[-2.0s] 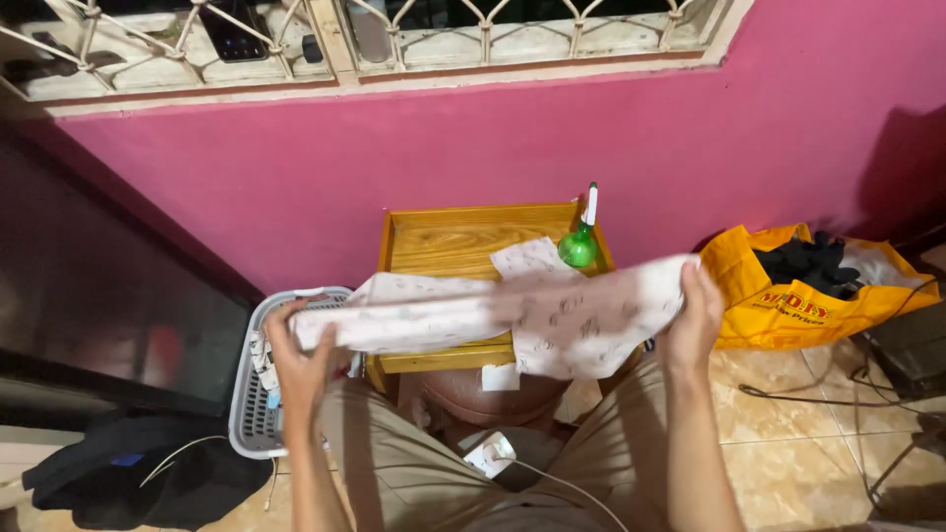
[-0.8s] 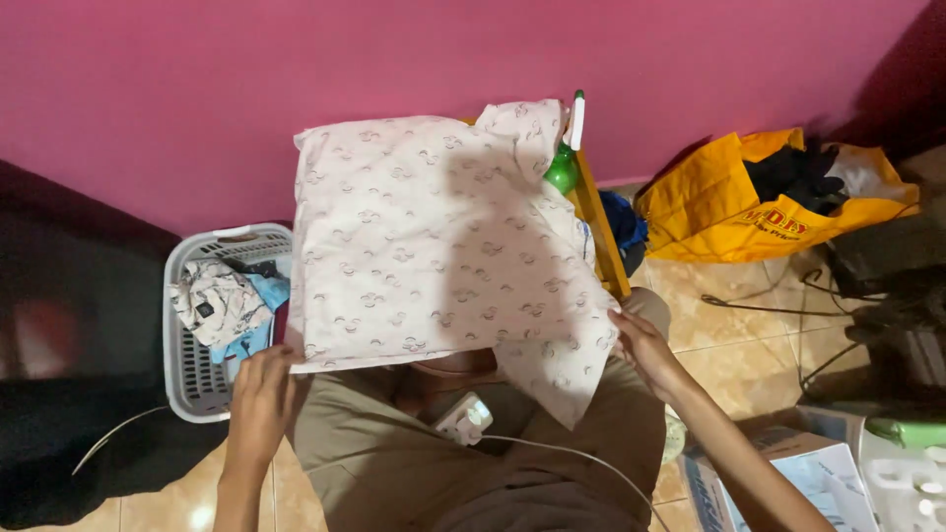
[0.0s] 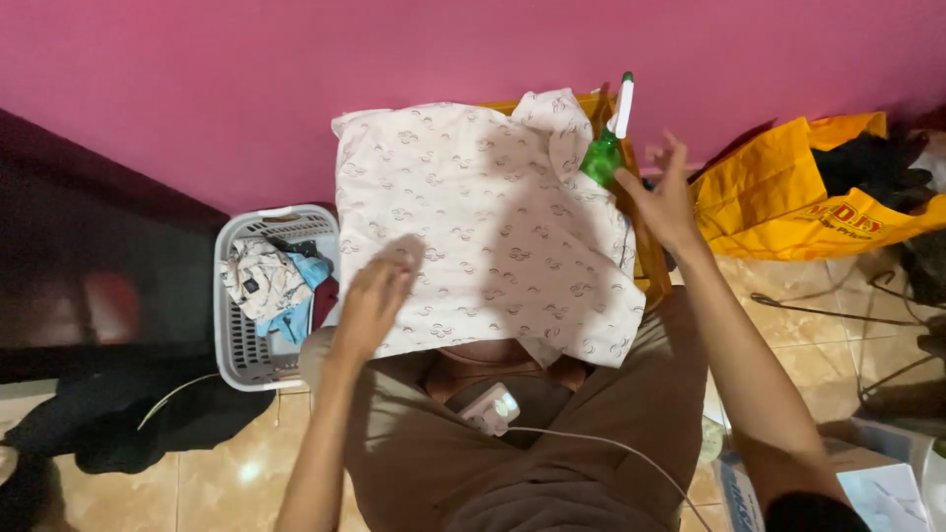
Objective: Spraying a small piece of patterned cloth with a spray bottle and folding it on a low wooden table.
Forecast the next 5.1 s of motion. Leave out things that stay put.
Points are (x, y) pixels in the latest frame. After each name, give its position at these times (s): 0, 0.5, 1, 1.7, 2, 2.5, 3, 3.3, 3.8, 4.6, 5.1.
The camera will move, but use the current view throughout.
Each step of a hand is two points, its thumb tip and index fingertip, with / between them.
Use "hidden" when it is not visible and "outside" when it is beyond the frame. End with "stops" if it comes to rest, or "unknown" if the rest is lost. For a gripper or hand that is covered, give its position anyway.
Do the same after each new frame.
pale pink patterned shirt: (476, 229) (476, 229) (478, 225) (471, 236) (468, 241) (474, 229) (475, 235) (486, 226) (498, 193) (465, 233) (464, 235)
green spray bottle with white trigger head: (605, 152) (643, 223) (721, 166) (724, 196) (721, 207) (708, 263) (679, 307) (669, 313) (660, 303) (698, 377) (712, 420)
left hand: (408, 271)/(413, 274) (524, 247)/(522, 239) (590, 200)/(606, 173) (642, 262)/(619, 247) (617, 278)/(606, 282) (578, 185)/(583, 183) (540, 116)/(556, 95) (557, 154)/(580, 134) (588, 129)/(586, 104) (593, 270)/(580, 272) (590, 264)/(581, 268)
right hand: (613, 169)/(661, 131) (670, 185)/(697, 167) (818, 117)/(785, 110) (816, 111)/(781, 112) (816, 119)/(776, 127) (768, 199)/(740, 204) (715, 258)/(678, 257) (679, 276)/(654, 300) (653, 264)/(688, 213) (670, 318)/(667, 289) (679, 367)/(673, 336)

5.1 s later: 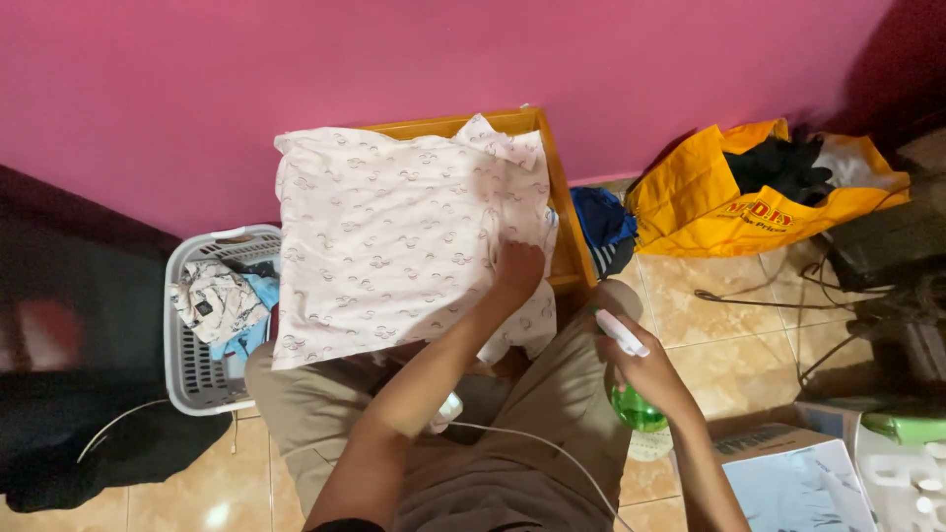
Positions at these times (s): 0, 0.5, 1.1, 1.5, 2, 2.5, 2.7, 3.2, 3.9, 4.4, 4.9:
pale pink patterned shirt: (411, 239) (406, 243) (418, 241) (431, 243) (427, 244) (421, 248) (417, 250) (413, 254) (398, 235) (367, 234) (352, 242)
green spray bottle with white trigger head: (637, 393) (638, 391) (656, 405) (658, 410) (646, 412) (604, 423) (602, 429) (571, 393) (432, 348) (344, 309) (298, 291)
left hand: (535, 263)/(527, 268) (543, 270)/(531, 271) (583, 225)/(569, 236) (580, 327)/(568, 296) (504, 336)/(497, 328) (434, 340)/(425, 336) (393, 341)/(384, 340) (333, 348)/(319, 352) (257, 320)/(271, 327) (255, 326)/(261, 334) (251, 341)/(239, 318)
right hand: (603, 346)/(599, 319) (600, 334)/(597, 320) (614, 346)/(611, 351) (617, 352)/(618, 314) (603, 351)/(602, 359) (556, 378)/(549, 366) (555, 380)/(560, 385) (516, 353)/(513, 335) (374, 330)/(368, 315) (282, 293)/(287, 291) (226, 275)/(244, 225)

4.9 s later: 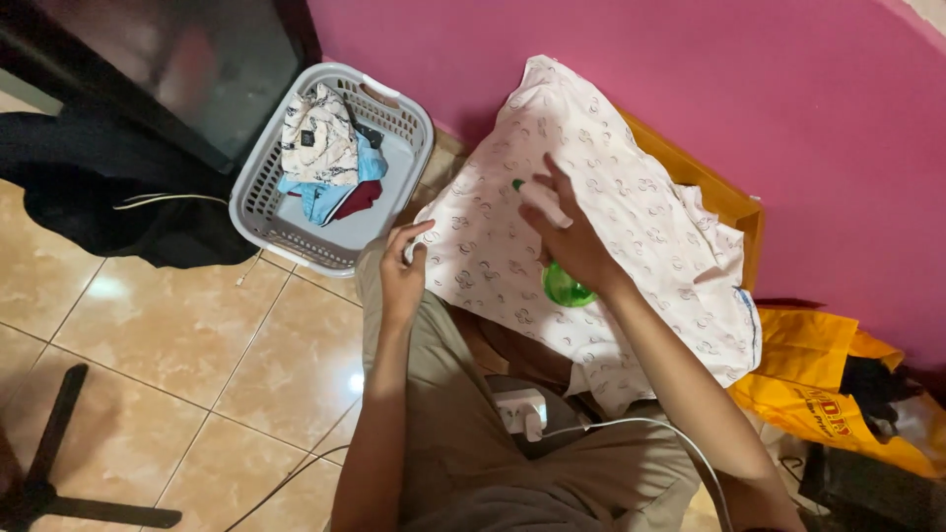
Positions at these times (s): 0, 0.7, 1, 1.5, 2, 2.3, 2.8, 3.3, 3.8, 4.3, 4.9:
pale pink patterned shirt: (594, 236) (601, 240) (610, 257) (606, 245) (622, 256) (631, 258) (638, 274) (654, 289) (646, 298) (649, 295) (648, 308)
green spray bottle with white trigger head: (565, 267) (572, 276) (597, 244) (598, 199) (605, 207) (652, 253) (723, 309) (764, 380) (802, 417) (793, 503) (717, 528)
left hand: (421, 248)/(433, 223) (414, 251)/(426, 211) (418, 249)/(427, 211) (428, 243)/(458, 230) (430, 243)/(458, 235) (432, 245)/(457, 226) (432, 245)/(452, 218) (435, 250)/(452, 219) (426, 244)/(447, 224) (418, 248)/(434, 220) (416, 250)/(422, 226)
right hand: (521, 207)/(545, 161) (505, 215)/(510, 177) (550, 173)/(548, 190) (573, 115)/(607, 105) (591, 133)/(583, 150) (630, 179)/(619, 209) (711, 232)/(711, 252) (761, 305)/(737, 319) (816, 329)/(795, 373) (792, 427)/(778, 401) (729, 460)/(708, 440)

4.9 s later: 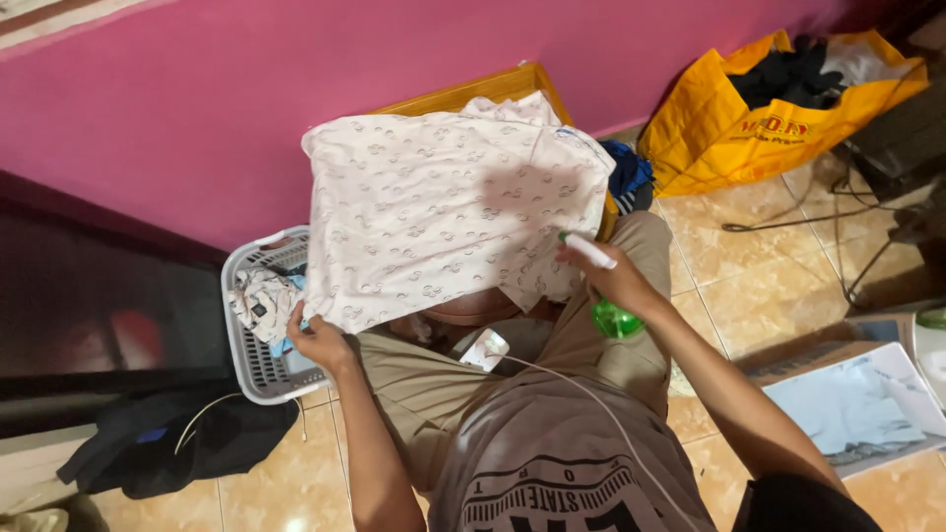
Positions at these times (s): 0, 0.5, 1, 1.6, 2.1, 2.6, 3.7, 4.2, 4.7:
pale pink patterned shirt: (451, 214) (452, 210) (450, 211) (453, 215) (455, 216) (439, 189) (458, 184) (435, 197) (428, 198)
green spray bottle with white trigger head: (613, 304) (623, 326) (633, 332) (660, 284) (645, 210) (580, 150) (607, 126) (543, 139) (466, 151)
left hand: (311, 319)/(300, 303) (331, 309)/(339, 323) (318, 311)/(325, 326) (321, 311)/(327, 325) (326, 317)/(332, 331) (263, 342)/(283, 338) (480, 92)/(458, 65) (345, 243)/(329, 243) (337, 244)/(330, 244)
right hand: (570, 254)/(557, 254) (542, 292)/(557, 241) (541, 310)/(559, 304) (597, 231)/(610, 246) (591, 157)/(603, 183) (519, 89)/(540, 118) (556, 83)/(569, 67) (494, 93)/(506, 102) (400, 124)/(431, 131)

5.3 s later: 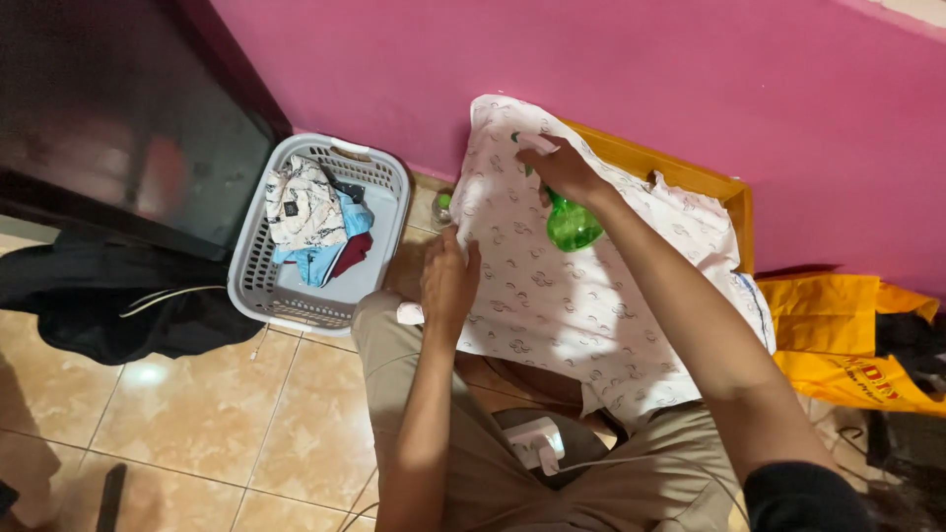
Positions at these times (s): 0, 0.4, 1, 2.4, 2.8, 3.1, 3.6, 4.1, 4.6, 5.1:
pale pink patterned shirt: (591, 266) (595, 278) (634, 289) (556, 276) (577, 281) (586, 281) (582, 281) (626, 271) (601, 302) (597, 303)
green spray bottle with white trigger head: (569, 213) (603, 236) (831, 393) (802, 381) (766, 217) (725, 199) (746, 207) stops
left hand: (475, 245)/(457, 231) (470, 243)/(457, 233) (525, 267)/(531, 222) (626, 238)/(637, 220) (629, 268)/(639, 259) (544, 135)/(549, 123) (491, 139)/(488, 118) (479, 116)/(482, 115) (444, 230)/(448, 217) (432, 206)/(431, 208)
right hand: (523, 156)/(522, 153) (567, 176)/(564, 191) (843, 325)/(805, 316) (793, 320)/(780, 318) (797, 169)/(803, 173) (731, 175)/(768, 174) (676, 258)/(686, 258) (842, 213)/(831, 227) (753, 323)/(747, 323) (768, 255)/(752, 249)

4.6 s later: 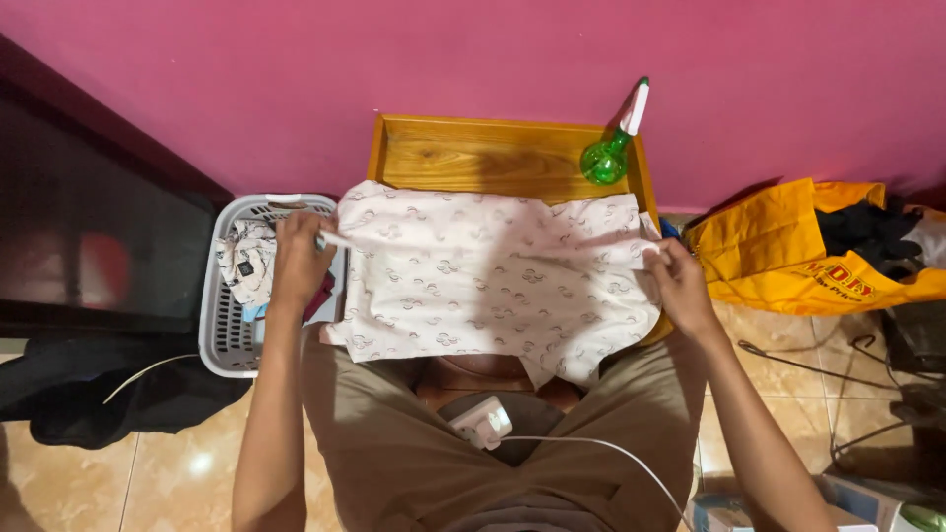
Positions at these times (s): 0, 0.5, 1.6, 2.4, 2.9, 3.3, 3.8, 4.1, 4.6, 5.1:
pale pink patterned shirt: (495, 273) (490, 275) (493, 271) (508, 254) (509, 261) (504, 267) (511, 262) (493, 266) (499, 279) (506, 237)
left hand: (334, 247)/(331, 233) (313, 228)/(313, 230) (332, 182)/(332, 178) (327, 273)/(326, 279) (347, 310)/(351, 323) (317, 318)/(305, 321) (313, 324)/(304, 298) (313, 337)/(287, 305) (284, 337)/(293, 325) (331, 240)/(297, 221)
right hand: (647, 254)/(643, 255) (631, 186)/(617, 184) (656, 217)/(662, 216) (673, 359)/(672, 373) (598, 359)/(617, 351) (588, 344)/(598, 341) (643, 360)/(642, 335) (620, 352)/(605, 359) (673, 356)/(652, 340) (623, 272)/(649, 240)

